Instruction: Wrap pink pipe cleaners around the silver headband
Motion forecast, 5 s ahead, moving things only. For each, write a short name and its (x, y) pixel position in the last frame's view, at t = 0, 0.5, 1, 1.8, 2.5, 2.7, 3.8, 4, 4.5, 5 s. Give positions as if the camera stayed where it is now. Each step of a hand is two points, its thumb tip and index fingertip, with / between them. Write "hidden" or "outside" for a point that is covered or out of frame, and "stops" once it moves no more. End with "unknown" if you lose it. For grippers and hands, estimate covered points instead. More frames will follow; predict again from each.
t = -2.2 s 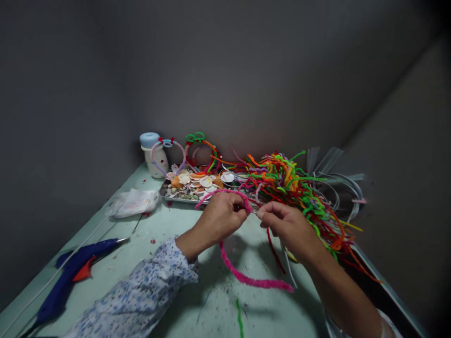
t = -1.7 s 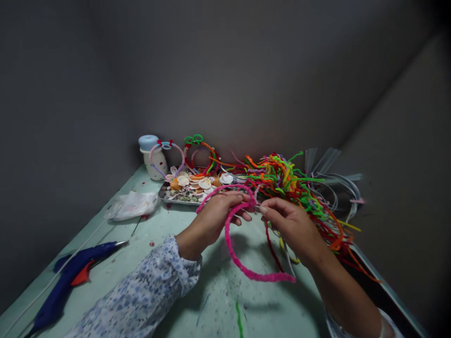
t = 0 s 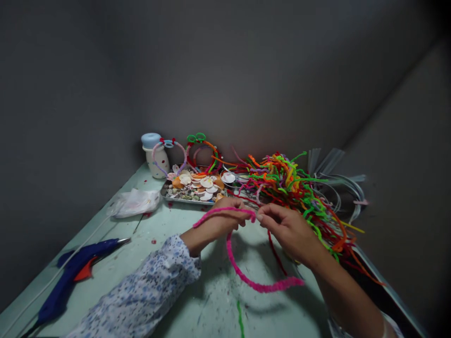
silver headband partly covered in pink: (229, 242) (229, 245) (229, 245) (230, 247) (230, 251) (230, 253) (232, 255) (232, 256) stops
pink pipe cleaner: (224, 210) (228, 220) (228, 220) (231, 236) (233, 243) (233, 245) (238, 245) (237, 244) stops

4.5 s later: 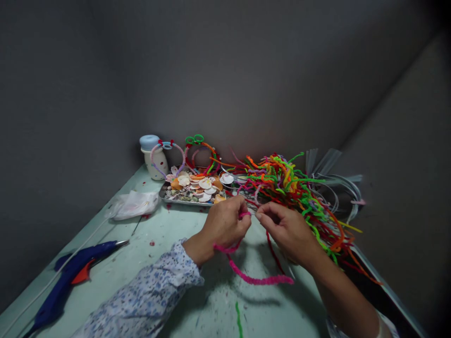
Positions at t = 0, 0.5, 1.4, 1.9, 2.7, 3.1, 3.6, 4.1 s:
silver headband partly covered in pink: (232, 262) (233, 262) (231, 253) (227, 241) (223, 229) (228, 223) stops
pink pipe cleaner: (233, 249) (235, 248) (234, 240) (234, 241) (236, 223) (238, 225) (238, 224) (236, 214)
left hand: (247, 216)/(246, 217) (250, 217)/(248, 217) (251, 211)/(245, 211) (248, 205)/(244, 217) (249, 201)/(244, 214) (251, 205)/(250, 216) (249, 211)/(249, 213) (248, 210)/(251, 209)
right hand: (260, 215)/(257, 219) (262, 215)/(259, 219) (254, 214)/(253, 206) (254, 217)/(255, 212) (256, 211)/(254, 221) (261, 208)/(260, 222) stops

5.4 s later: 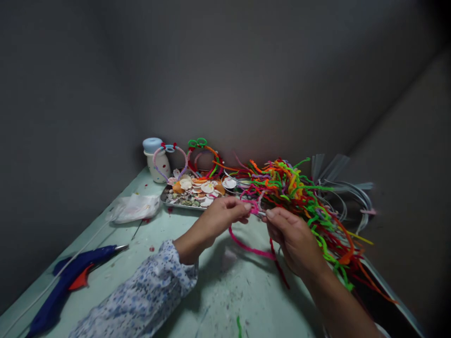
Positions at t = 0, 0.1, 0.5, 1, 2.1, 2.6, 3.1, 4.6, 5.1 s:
silver headband partly covered in pink: (231, 233) (230, 234) (229, 234) (229, 237) (229, 258) (229, 260) (229, 260) (225, 259) (226, 250)
pink pipe cleaner: (247, 203) (247, 204) (244, 200) (233, 194) (233, 188) (235, 187) (237, 188) (240, 190) (239, 186)
left hand: (254, 207)/(254, 211) (256, 210)/(257, 218) (257, 217)/(259, 215) (257, 216)/(257, 214) (251, 215)/(259, 216) (254, 215)/(260, 213) (253, 216)/(262, 215) (250, 215)/(259, 218) (256, 211)/(262, 213)

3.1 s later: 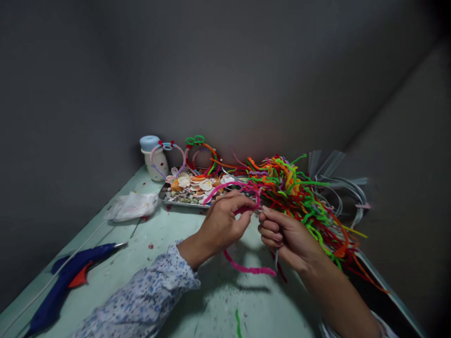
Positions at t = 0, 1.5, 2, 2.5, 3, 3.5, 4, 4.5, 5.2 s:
silver headband partly covered in pink: (227, 254) (224, 253) (225, 244) (224, 237) (226, 238) (226, 246) (226, 247) (227, 250) (228, 245)
pink pipe cleaner: (235, 184) (237, 186) (237, 182) (224, 201) (228, 219) (236, 237) (238, 232) (253, 260) (247, 249)
left hand: (250, 211)/(259, 210) (248, 210)/(256, 213) (254, 206)/(259, 209) (255, 216)/(253, 220) (260, 215)/(250, 226) (260, 211)/(248, 222) (257, 209)/(250, 220) (254, 213)/(251, 219) (253, 212)/(250, 214)

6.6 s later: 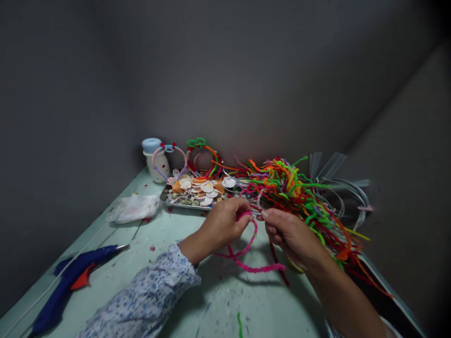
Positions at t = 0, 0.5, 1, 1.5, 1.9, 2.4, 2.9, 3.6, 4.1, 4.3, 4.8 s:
silver headband partly covered in pink: (230, 249) (229, 252) (230, 247) (229, 234) (229, 234) (228, 235) stops
pink pipe cleaner: (245, 250) (243, 244) (246, 246) (246, 247) (246, 245) (243, 212) (244, 205) (245, 201) (253, 187) (253, 188) (256, 184)

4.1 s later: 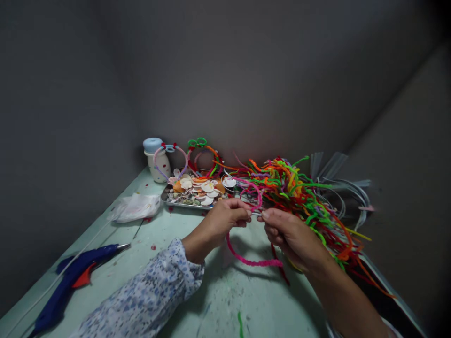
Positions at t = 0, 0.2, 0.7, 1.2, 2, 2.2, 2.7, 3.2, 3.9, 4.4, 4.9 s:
pink pipe cleaner: (254, 187) (254, 188) (257, 184) (257, 187) (268, 183) (265, 184) (262, 188) (276, 196) (278, 198) (285, 225) (285, 229)
left hand: (253, 215)/(251, 214) (256, 213)/(254, 213) (255, 215)/(254, 211) (256, 214)/(255, 209) (257, 211)/(257, 211) (253, 206)/(255, 213) (256, 214)/(253, 225) (256, 221)/(250, 228) stops
right hand: (262, 214)/(262, 222) (264, 211)/(264, 220) (264, 211)/(263, 219) (263, 212)/(263, 220) (265, 214)/(266, 220) (264, 214)/(264, 223) (263, 218)/(268, 228) (263, 224)/(262, 226) (263, 225)/(263, 226) (261, 219)/(269, 230) (262, 218)/(268, 230)

